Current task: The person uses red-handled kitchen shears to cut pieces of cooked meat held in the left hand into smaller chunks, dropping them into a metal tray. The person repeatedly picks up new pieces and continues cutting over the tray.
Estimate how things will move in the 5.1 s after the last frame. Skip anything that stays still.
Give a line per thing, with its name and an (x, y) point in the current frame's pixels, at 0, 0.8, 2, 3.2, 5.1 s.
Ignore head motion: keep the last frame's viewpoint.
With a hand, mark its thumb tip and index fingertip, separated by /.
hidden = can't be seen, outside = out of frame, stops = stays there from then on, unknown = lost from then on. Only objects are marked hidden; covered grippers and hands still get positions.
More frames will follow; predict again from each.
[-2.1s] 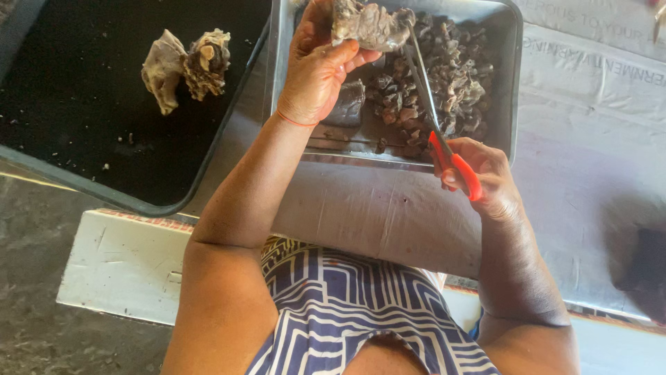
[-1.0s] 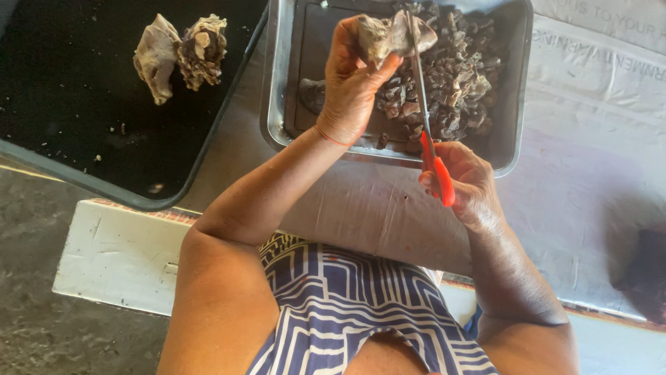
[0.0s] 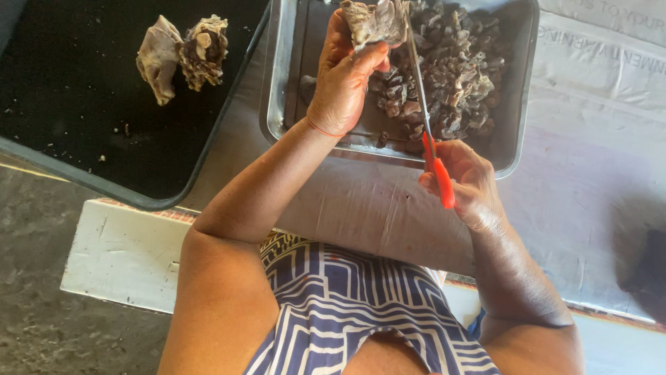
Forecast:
red-handled kitchen shears: (426, 123) (427, 122) (432, 115) (506, 95) (529, 99)
large pale piece of cooked meat: (375, 23) (398, 35) (404, 48) hidden hidden
left hand: (379, 48)/(369, 15) (391, 53)/(389, 13) (400, 66)/(395, 35) (401, 91)/(402, 85) (369, 52)/(379, 36)
right hand: (419, 177)/(429, 151) (416, 177)/(429, 149) (415, 169)/(446, 135) (486, 130)/(501, 119) (505, 134)/(521, 122)

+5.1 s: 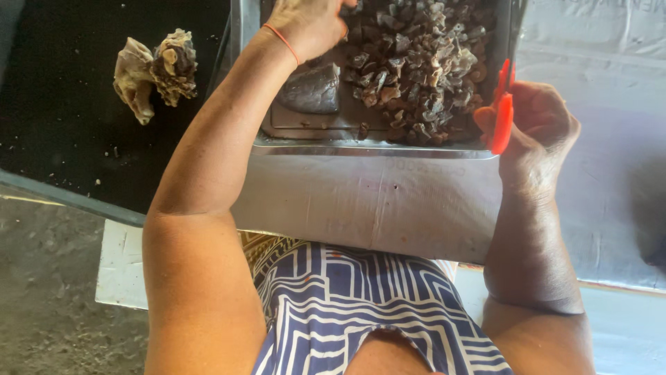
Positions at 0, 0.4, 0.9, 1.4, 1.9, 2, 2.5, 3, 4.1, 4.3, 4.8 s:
red-handled kitchen shears: (510, 63) (495, 65) (432, 81) (407, 89) (406, 93) (407, 93) (403, 94) (405, 101) (405, 96) (404, 93) (408, 89)
small grey piece of cooked meat: hidden (333, 23) outside (338, 28) (347, 31) (348, 32) (335, 22) (331, 25) (320, 11) (346, 24) (343, 13)
left hand: (339, 30)/(347, 11) (333, 25)/(336, 19) (307, 6)/outside (321, 27)/(335, 9) (334, 43)/(343, 12) (336, 45)/(346, 15) (332, 40)/(341, 5) (324, 44)/(333, 4) (313, 27)/outside (335, 38)/(331, 4) (332, 34)/(334, 4)
right hand: (485, 105)/(504, 90) (474, 107)/(492, 91) (422, 138)/(448, 104) (410, 146)/(435, 105) (403, 152)/(429, 108) (403, 154)/(429, 107) (408, 144)/(426, 119) (411, 156)/(426, 127) (407, 154)/(431, 114) (403, 154)/(428, 113) (416, 142)/(431, 115)

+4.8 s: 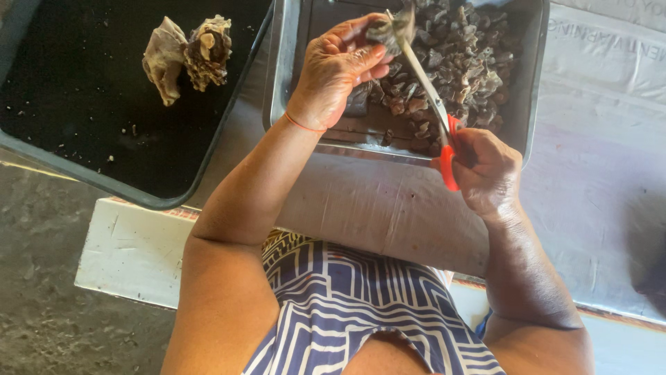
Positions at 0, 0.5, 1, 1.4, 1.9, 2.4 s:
small grey piece of cooked meat: (391, 30) (378, 27) (399, 45) (397, 44) (387, 46) (382, 46)
left hand: (379, 48)/(383, 21) (363, 38)/(371, 18) (374, 51)/(390, 34) (365, 42)/(393, 34) (363, 42)/(386, 30) (374, 59)/(385, 28)
right hand: (441, 157)/(458, 134) (429, 166)/(457, 131) (425, 164)/(458, 129) (426, 161)/(459, 129) (445, 149)/(463, 132) (454, 163)/(476, 129)

